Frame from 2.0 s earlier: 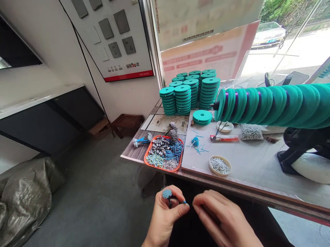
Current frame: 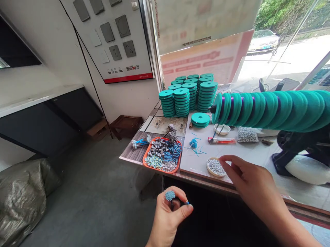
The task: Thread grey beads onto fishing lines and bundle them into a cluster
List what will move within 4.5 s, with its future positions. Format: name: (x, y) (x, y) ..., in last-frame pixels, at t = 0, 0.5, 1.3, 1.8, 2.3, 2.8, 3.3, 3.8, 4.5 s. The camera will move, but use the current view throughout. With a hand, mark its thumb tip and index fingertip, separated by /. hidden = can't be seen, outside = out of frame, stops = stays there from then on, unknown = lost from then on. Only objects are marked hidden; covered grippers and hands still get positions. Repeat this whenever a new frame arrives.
bundle of blue lines with beaded tips: (172, 197) (176, 199) (177, 201) (178, 201) (180, 204) (180, 205) (180, 207) (182, 209) (185, 207)
left hand: (194, 205)/(185, 204) (198, 206)/(191, 205) (196, 202)/(191, 204) (197, 201)/(192, 204) (197, 203)/(195, 205) (199, 201)/(195, 205) (198, 202)/(195, 207) (198, 203)/(196, 209) (201, 206)/(202, 204)
right hand: (222, 162)/(220, 163) (202, 201)/(200, 209) (198, 199)/(196, 207) (199, 200)/(197, 209) (199, 200)/(198, 209) (198, 200)/(197, 209) (199, 200)/(199, 211) (199, 200)/(199, 214) (203, 200)/(201, 210)

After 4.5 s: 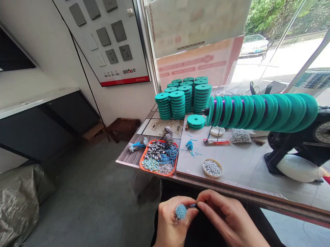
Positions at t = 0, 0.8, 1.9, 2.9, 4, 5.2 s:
bundle of blue lines with beaded tips: (182, 211) (189, 222) (194, 231) (174, 205) (163, 201) hidden
left hand: (197, 208)/(198, 207) (192, 208)/(196, 216) (193, 212)/(197, 218) (189, 205)/(190, 220) (179, 200)/(179, 202) unknown
right hand: (199, 202)/(198, 212) (199, 207)/(203, 221) (198, 207)/(203, 221) (218, 188)/(215, 193) (208, 207)/(201, 213) (199, 223)/(194, 234)

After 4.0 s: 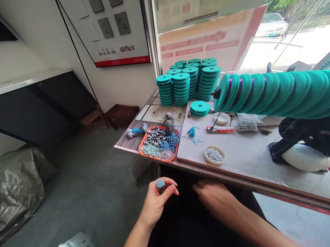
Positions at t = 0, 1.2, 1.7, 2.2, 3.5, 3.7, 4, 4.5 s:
bundle of blue lines with beaded tips: (161, 185) hidden hidden (59, 133) (149, 213) (150, 211) (148, 204) (152, 207)
right hand: (204, 191)/(196, 196) (194, 204)/(189, 214) (220, 152)/(220, 161) (215, 124)/(219, 134) (178, 201)/(175, 202) (175, 205)/(172, 202) (174, 203)/(174, 197) (172, 203)/(172, 211)

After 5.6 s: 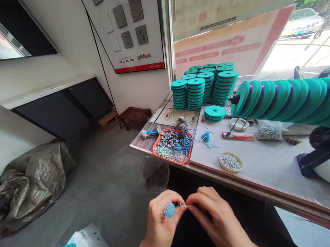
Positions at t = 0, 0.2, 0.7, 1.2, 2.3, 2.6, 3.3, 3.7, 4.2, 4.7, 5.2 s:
bundle of blue lines with beaded tips: (171, 209) (172, 210) (172, 211) (173, 212) (174, 213) (175, 214) (167, 204) (179, 209) (173, 203) (176, 207) (176, 207)
left hand: (187, 205)/(186, 211) (186, 204)/(186, 208) (183, 203)/(185, 206) (183, 203)/(185, 206) (182, 202)/(185, 204) (182, 202)/(185, 206) (188, 202)/(186, 204) (192, 200)/(194, 205) (188, 198)/(188, 203) (185, 198)/(189, 201) (185, 198)/(188, 201)
right hand: (189, 202)/(189, 209) (192, 203)/(191, 209) (192, 204)/(192, 213) (193, 204)/(192, 213) (192, 203)/(191, 211) (191, 202)/(190, 210) (192, 205)/(186, 206) (195, 207)/(189, 208) (196, 201)/(194, 207) stops

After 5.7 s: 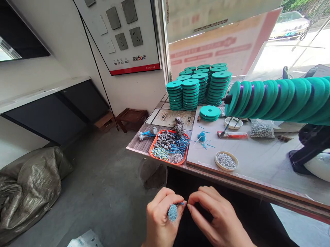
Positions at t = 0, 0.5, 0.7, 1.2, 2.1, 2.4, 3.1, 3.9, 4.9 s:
bundle of blue lines with beaded tips: (174, 211) (174, 213) (175, 214) (175, 214) (178, 213) (177, 209) (184, 207) (179, 201) (169, 202)
left hand: (181, 200)/(185, 202) (180, 201)/(185, 204) (180, 201)/(184, 204) (180, 201)/(185, 203) (182, 200)/(187, 206) (181, 199)/(186, 204) (186, 196)/(190, 208) (191, 209)/(189, 209) (198, 208)/(191, 207)
right hand: (192, 204)/(191, 210) (191, 203)/(191, 211) (191, 203)/(190, 209) (189, 202)/(189, 210) (189, 199)/(192, 212) (191, 198)/(193, 209) (190, 197)/(196, 210) (194, 193)/(194, 201) (197, 198)/(202, 208)

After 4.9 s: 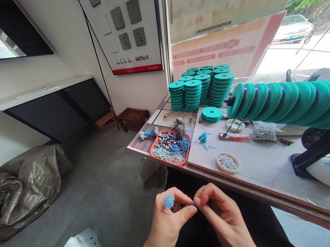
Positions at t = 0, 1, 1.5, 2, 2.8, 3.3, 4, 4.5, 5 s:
bundle of blue lines with beaded tips: (170, 202) (165, 198) (164, 198) (165, 198) (165, 197) (166, 199) (167, 201) (170, 204) (165, 193)
left hand: (199, 208)/(192, 207) (191, 201)/(188, 197) (189, 201)/(186, 197) (192, 202)/(189, 200) (192, 204)/(189, 201) (194, 206)/(190, 203) (196, 205)/(193, 205) (196, 202)/(192, 202) (191, 203)/(186, 200)
right hand: (198, 199)/(202, 209) (198, 199)/(196, 207) (196, 201)/(195, 211) (196, 201)/(196, 211) (198, 202)/(199, 215) (198, 202)/(198, 214) (192, 202)/(190, 210) (195, 200)/(189, 195) (199, 200)/(201, 208)

